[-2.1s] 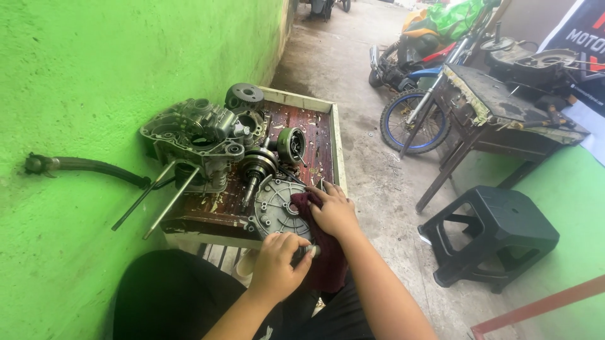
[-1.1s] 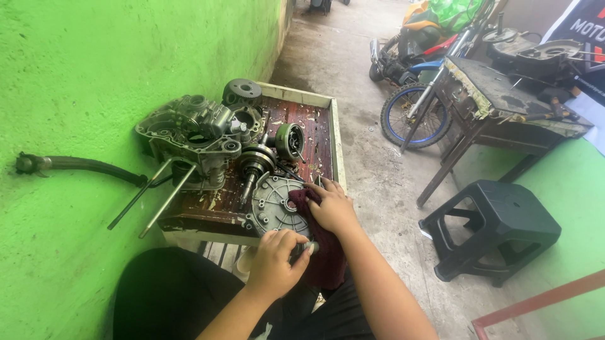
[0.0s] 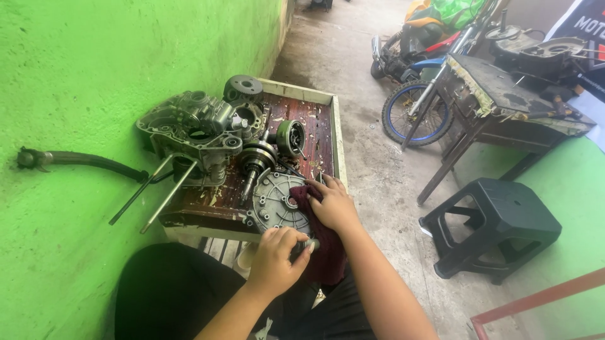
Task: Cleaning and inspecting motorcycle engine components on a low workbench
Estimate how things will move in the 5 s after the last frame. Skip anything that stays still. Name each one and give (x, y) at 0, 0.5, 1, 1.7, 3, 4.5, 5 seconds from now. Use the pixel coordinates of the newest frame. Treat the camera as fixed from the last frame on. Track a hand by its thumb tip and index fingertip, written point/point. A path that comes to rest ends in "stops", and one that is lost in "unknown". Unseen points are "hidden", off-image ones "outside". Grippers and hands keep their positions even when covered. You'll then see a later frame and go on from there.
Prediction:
maroon cleaning rag: (323, 246) (323, 247) (327, 249) (323, 246) (326, 245) (364, 211) (335, 196)
round ribbed grey engine cover: (281, 203) (280, 205) (279, 209) (279, 205) (289, 209) (299, 212) (286, 225)
left hand: (310, 248)/(305, 240) (311, 250)/(305, 242) (309, 254)/(304, 246) (309, 250)/(304, 243) (310, 256)/(304, 250) (312, 241)/(303, 245) (309, 262)/(304, 258)
right hand: (310, 198)/(310, 180) (311, 200)/(310, 182) (311, 203)/(309, 185) (310, 198)/(309, 182) (335, 225)/(326, 214) (391, 188)/(392, 184) (280, 204)/(281, 189)

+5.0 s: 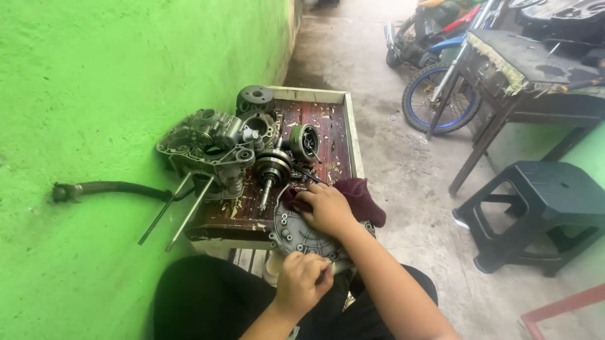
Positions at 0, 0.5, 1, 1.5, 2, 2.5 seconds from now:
maroon cleaning rag: (355, 198) (363, 199) (329, 167) (402, 138) (262, 173) (263, 195)
round ribbed grey engine cover: (307, 231) (313, 230) (313, 222) (321, 217) (314, 215) (316, 213)
left hand: (333, 268)/(328, 264) (336, 274)/(330, 273) (331, 271)/(325, 271) (334, 252)/(327, 257) (337, 259)/(332, 258) (344, 251)/(337, 239)
right hand: (302, 210)/(301, 196) (304, 195)/(304, 189) (330, 176)/(335, 168) (447, 112)/(448, 99) (265, 142)/(270, 136) (356, 270)/(338, 235)

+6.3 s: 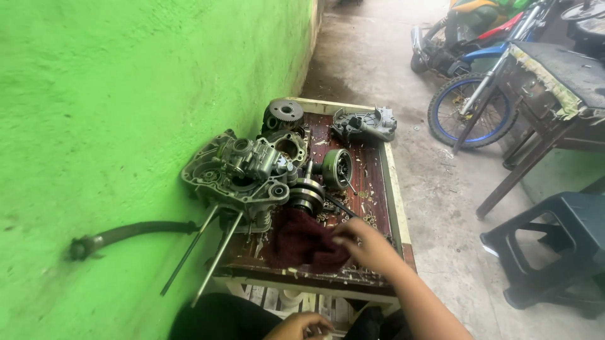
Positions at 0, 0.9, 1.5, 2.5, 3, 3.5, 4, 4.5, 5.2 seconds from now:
maroon cleaning rag: (304, 242) (389, 250) (389, 251) (388, 253) (386, 258) stops
left hand: (324, 339)/(330, 330) (306, 218)/(295, 200) (306, 226)/(299, 231) (304, 217)/(298, 223) (308, 225)/(300, 224) (308, 219)/(305, 225) (309, 217)/(301, 223) (311, 209)/(302, 215) (319, 218)/(295, 209)
right hand: (338, 242)/(335, 236) (399, 231)/(401, 228) (396, 232)/(398, 229) (394, 234)/(395, 231) stops

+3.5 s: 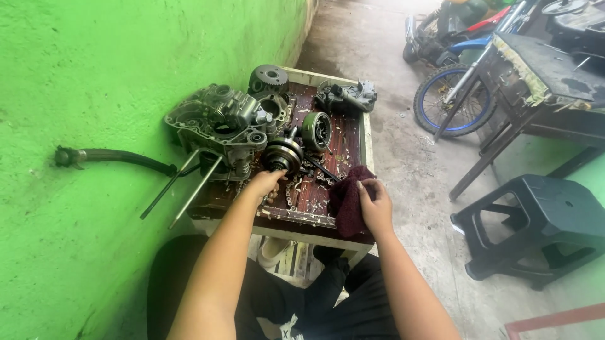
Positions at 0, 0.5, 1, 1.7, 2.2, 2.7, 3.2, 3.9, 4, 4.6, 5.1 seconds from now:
left hand: (283, 171)/(280, 179) (285, 171)/(278, 179) (287, 164)/(279, 171) (292, 168)/(271, 159) (286, 161)/(261, 160) (290, 164)/(265, 160) (289, 170)/(269, 161) (285, 159)/(269, 151) (283, 158)/(267, 149) (283, 158)/(266, 144) (292, 168)/(275, 139)

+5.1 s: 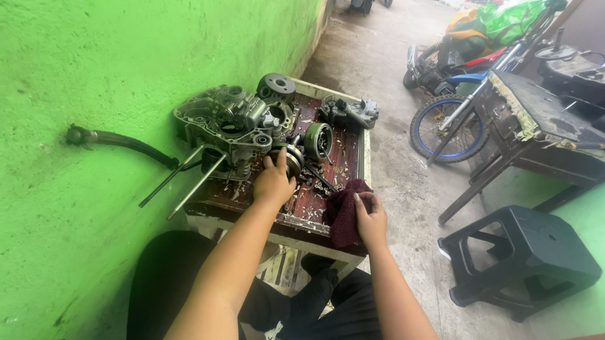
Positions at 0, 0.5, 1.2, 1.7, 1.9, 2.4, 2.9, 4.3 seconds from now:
steel crankshaft: (288, 160) (287, 160) (288, 161) (289, 162) (285, 159) (284, 162) (308, 160) (318, 205)
left hand: (294, 178)/(281, 148) (293, 177)/(279, 148) (289, 183)/(282, 148) (288, 180)/(276, 145) (280, 181)/(262, 150) (280, 183)/(273, 192) (290, 187)/(285, 187) (262, 249)/(306, 218)
right hand: (356, 198)/(359, 198) (355, 198)/(358, 198) (355, 201)/(358, 200) (354, 201)/(357, 201) (356, 199)/(358, 198) (356, 201)/(357, 199) (367, 198)/(369, 196) (355, 185)/(355, 177)

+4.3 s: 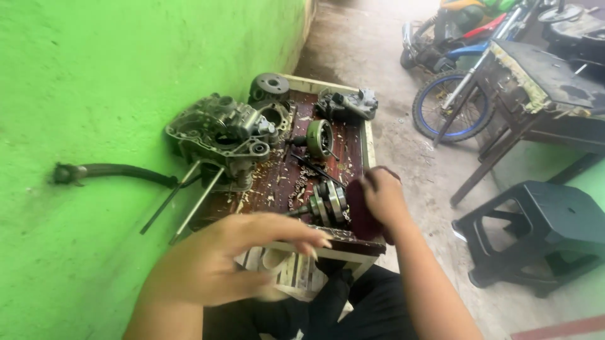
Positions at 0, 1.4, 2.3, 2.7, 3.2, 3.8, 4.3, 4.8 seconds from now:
maroon cleaning rag: (363, 206) (358, 219) (356, 207) (355, 210) (362, 215) (362, 225) (377, 205) (440, 202)
steel crankshaft: (328, 203) (331, 200) (327, 189) (329, 191) (329, 202) stops
left hand: (277, 283)/(321, 237) (305, 199)/(308, 185) (304, 185)/(301, 180) (300, 188)/(294, 189) (304, 194)/(294, 200) stops
right hand: (364, 179)/(363, 170) (359, 190)/(364, 194) (357, 177)/(360, 181) (359, 180)/(363, 184) (363, 185)/(365, 190) (350, 190)/(355, 203) (400, 180)/(390, 188) (394, 170)/(390, 158)

